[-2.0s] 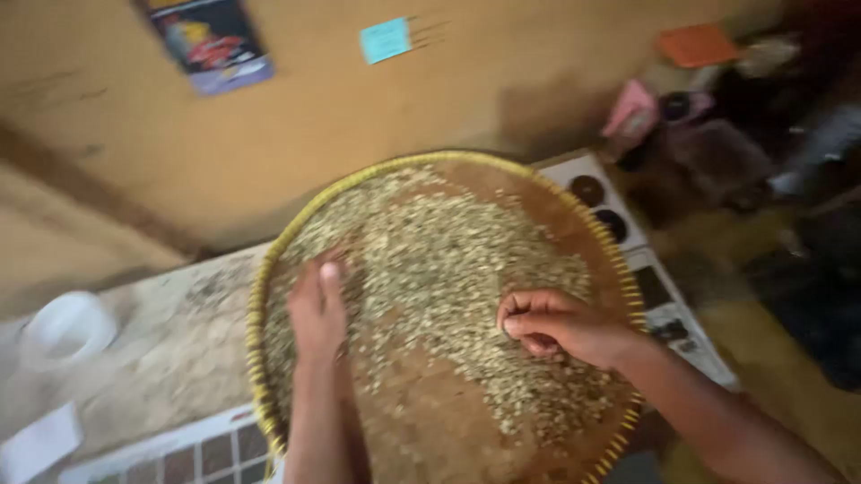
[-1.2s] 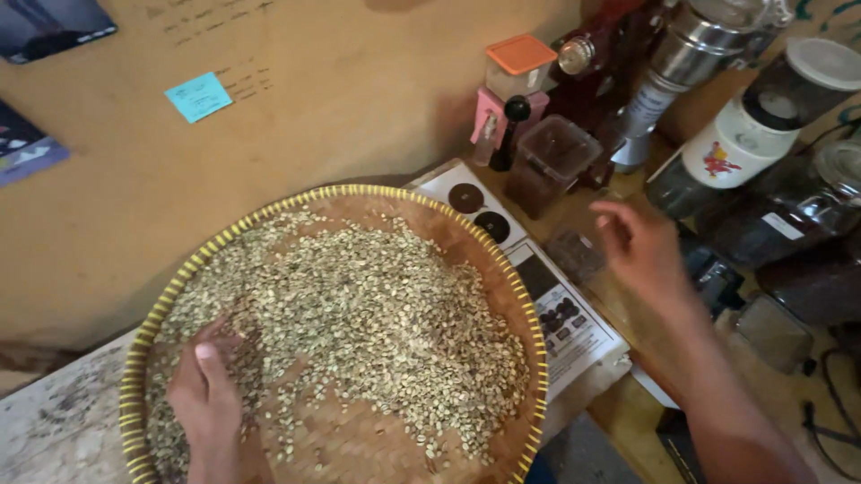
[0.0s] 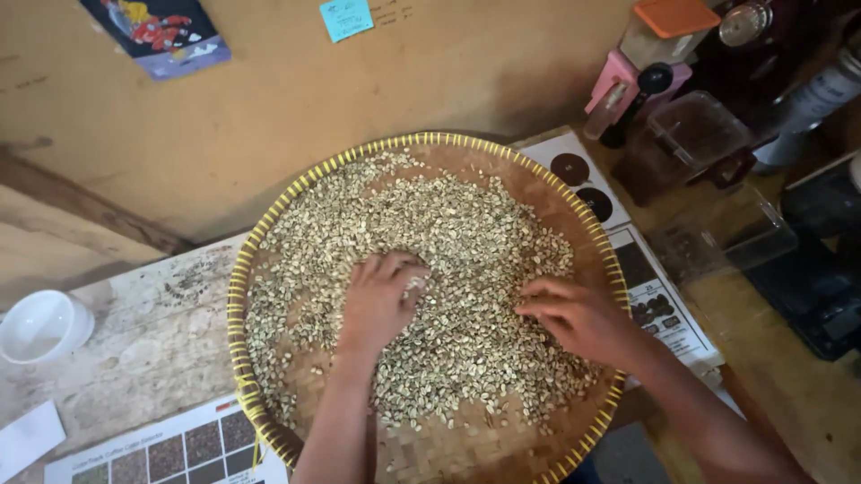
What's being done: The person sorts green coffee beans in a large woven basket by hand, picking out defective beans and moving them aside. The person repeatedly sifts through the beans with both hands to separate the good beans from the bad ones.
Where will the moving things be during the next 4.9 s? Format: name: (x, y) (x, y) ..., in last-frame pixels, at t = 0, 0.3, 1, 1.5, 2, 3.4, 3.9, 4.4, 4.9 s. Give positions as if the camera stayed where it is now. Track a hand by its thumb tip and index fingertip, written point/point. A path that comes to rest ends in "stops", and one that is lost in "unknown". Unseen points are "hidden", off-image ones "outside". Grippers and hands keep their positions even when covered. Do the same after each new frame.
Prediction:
pile of green coffee beans: (424, 282) (426, 288) (424, 287) (428, 285) (421, 279) (408, 292) stops
left hand: (420, 292)/(428, 275) (398, 269)/(398, 255) (365, 263)/(354, 242) (394, 280)/(380, 252) (405, 272)/(412, 271) (304, 250)/(308, 231) stops
right hand: (538, 317)/(519, 315) (502, 367)/(502, 375) (518, 335)/(514, 331) (524, 313)/(520, 315) (479, 368)/(463, 355) (391, 280)/(388, 282) (409, 267)/(408, 268) (372, 281)/(370, 274) (374, 281)/(379, 276)

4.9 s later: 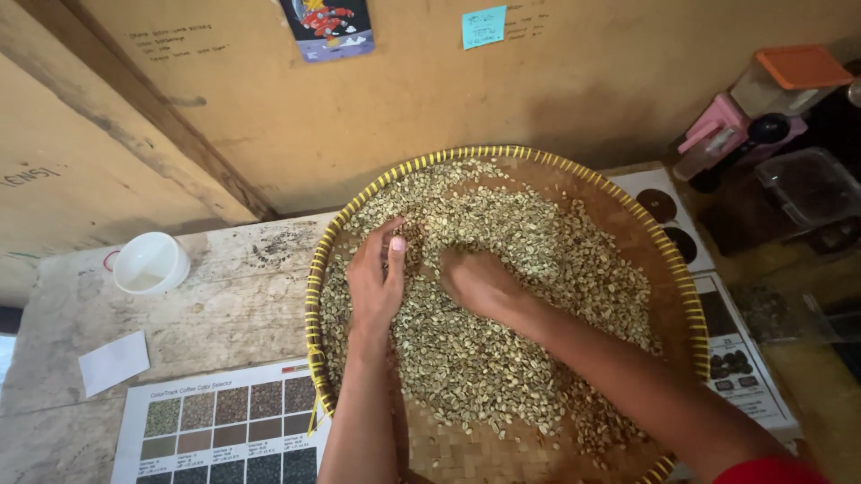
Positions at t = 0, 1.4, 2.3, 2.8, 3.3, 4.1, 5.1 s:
pile of green coffee beans: (482, 296) (481, 298) (478, 296) (480, 295) (480, 296) (502, 291) (494, 297)
left hand: (397, 239)/(401, 221) (370, 233)/(378, 215) (351, 232)/(364, 215) (351, 233)/(364, 215) (357, 233)/(370, 216) (378, 236)/(382, 219) (380, 239)/(391, 223)
right hand: (447, 281)/(451, 276) (471, 280)/(469, 272) (466, 289)/(463, 292) (485, 290)/(475, 284) (481, 289)/(474, 289) (838, 264)/(831, 250) (533, 281)/(517, 259)

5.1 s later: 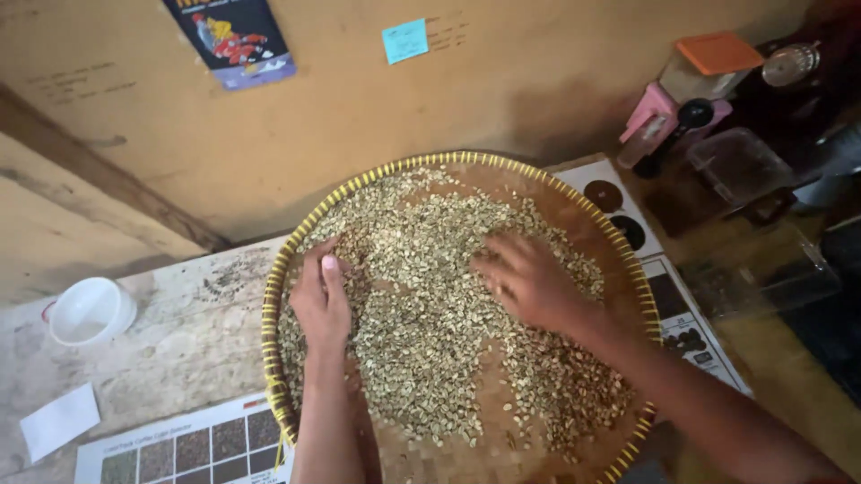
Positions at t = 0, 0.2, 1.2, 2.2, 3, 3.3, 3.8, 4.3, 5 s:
pile of green coffee beans: (451, 302) (452, 297) (456, 280) (472, 271) (446, 284) (454, 287) (453, 286) (450, 282) (453, 279)
left hand: (324, 257)/(336, 240) (329, 255)/(339, 238) (326, 258)/(333, 234) (271, 264)/(282, 242) (526, 326)/(528, 292) (478, 315)/(479, 289) (504, 320)/(505, 295) (479, 307)/(490, 291) (474, 300)/(485, 281)
right hand: (487, 283)/(468, 262) (448, 271)/(453, 227) (423, 450)/(391, 420) (322, 362)/(337, 341) (529, 279)/(521, 271) (537, 283)/(527, 274) (515, 346)/(515, 350) (505, 378)/(505, 370) (501, 383)/(501, 376)

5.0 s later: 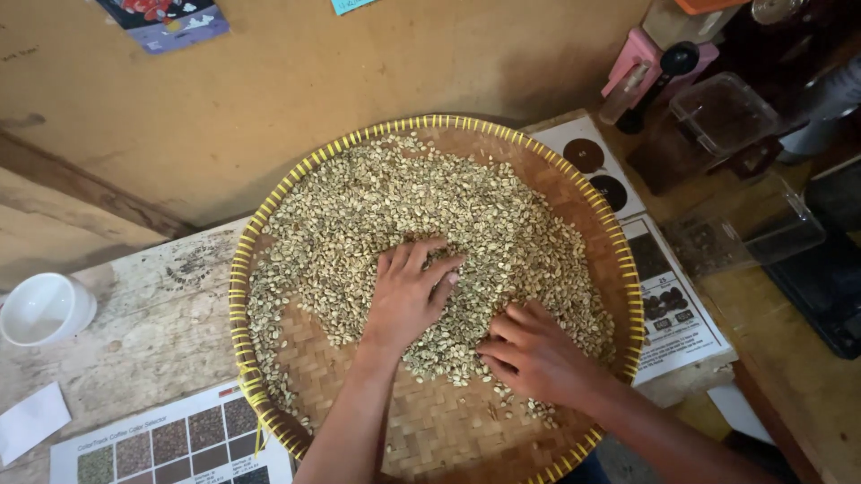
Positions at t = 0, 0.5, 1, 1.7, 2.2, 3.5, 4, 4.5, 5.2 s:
left hand: (453, 276)/(463, 256) (454, 273)/(461, 247) (447, 276)/(457, 249) (427, 265)/(425, 242) (357, 244)/(356, 223) (349, 239)/(341, 218) stops
right hand: (484, 358)/(484, 352) (482, 354)/(484, 354) (576, 296)/(572, 303) (653, 284)/(659, 264) (496, 308)/(468, 287) (524, 441)/(542, 454) (518, 418)/(500, 406) (534, 311)/(552, 253) (477, 224)/(475, 185)

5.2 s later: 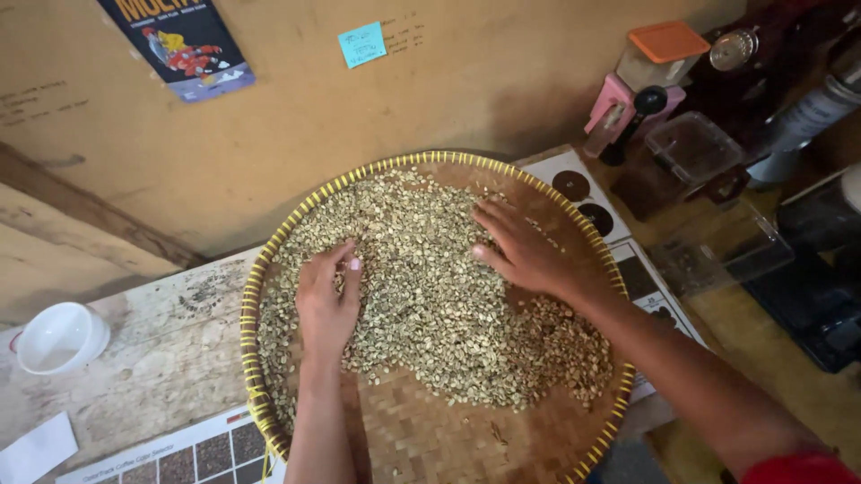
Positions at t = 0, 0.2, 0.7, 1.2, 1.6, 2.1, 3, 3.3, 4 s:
pile of green coffee beans: (428, 289) (429, 289) (414, 300) (415, 302) (403, 302) (415, 302) stops
right hand: (472, 248)/(469, 212) (429, 250)/(429, 221) (440, 341)/(421, 316) (422, 302)/(413, 274) (440, 453)/(400, 419) (466, 311)/(453, 287) (538, 350)/(563, 360) (553, 360)/(551, 362) (569, 344)/(579, 355)

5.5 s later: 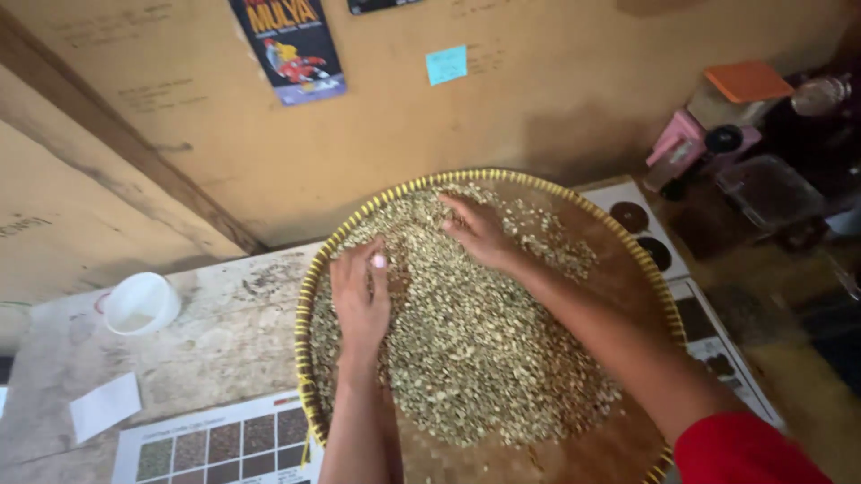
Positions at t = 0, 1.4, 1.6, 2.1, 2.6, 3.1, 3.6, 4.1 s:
pile of green coffee beans: (471, 316) (477, 306) (480, 315) (486, 305) (493, 318) (473, 323) (480, 316) (480, 312)
left hand: (379, 260)/(381, 244) (332, 269)/(343, 245) (322, 269)/(333, 246) (308, 274)/(305, 250) (353, 270)/(353, 244) (411, 275)/(408, 258) (494, 316)/(495, 294) (430, 283)/(432, 261)
right hand: (440, 221)/(436, 192) (427, 419)/(394, 382) (392, 479)/(388, 462) (372, 444)/(344, 414) (374, 343)/(374, 303) (486, 334)/(473, 302) (521, 332)/(516, 321) (514, 342)/(508, 313)

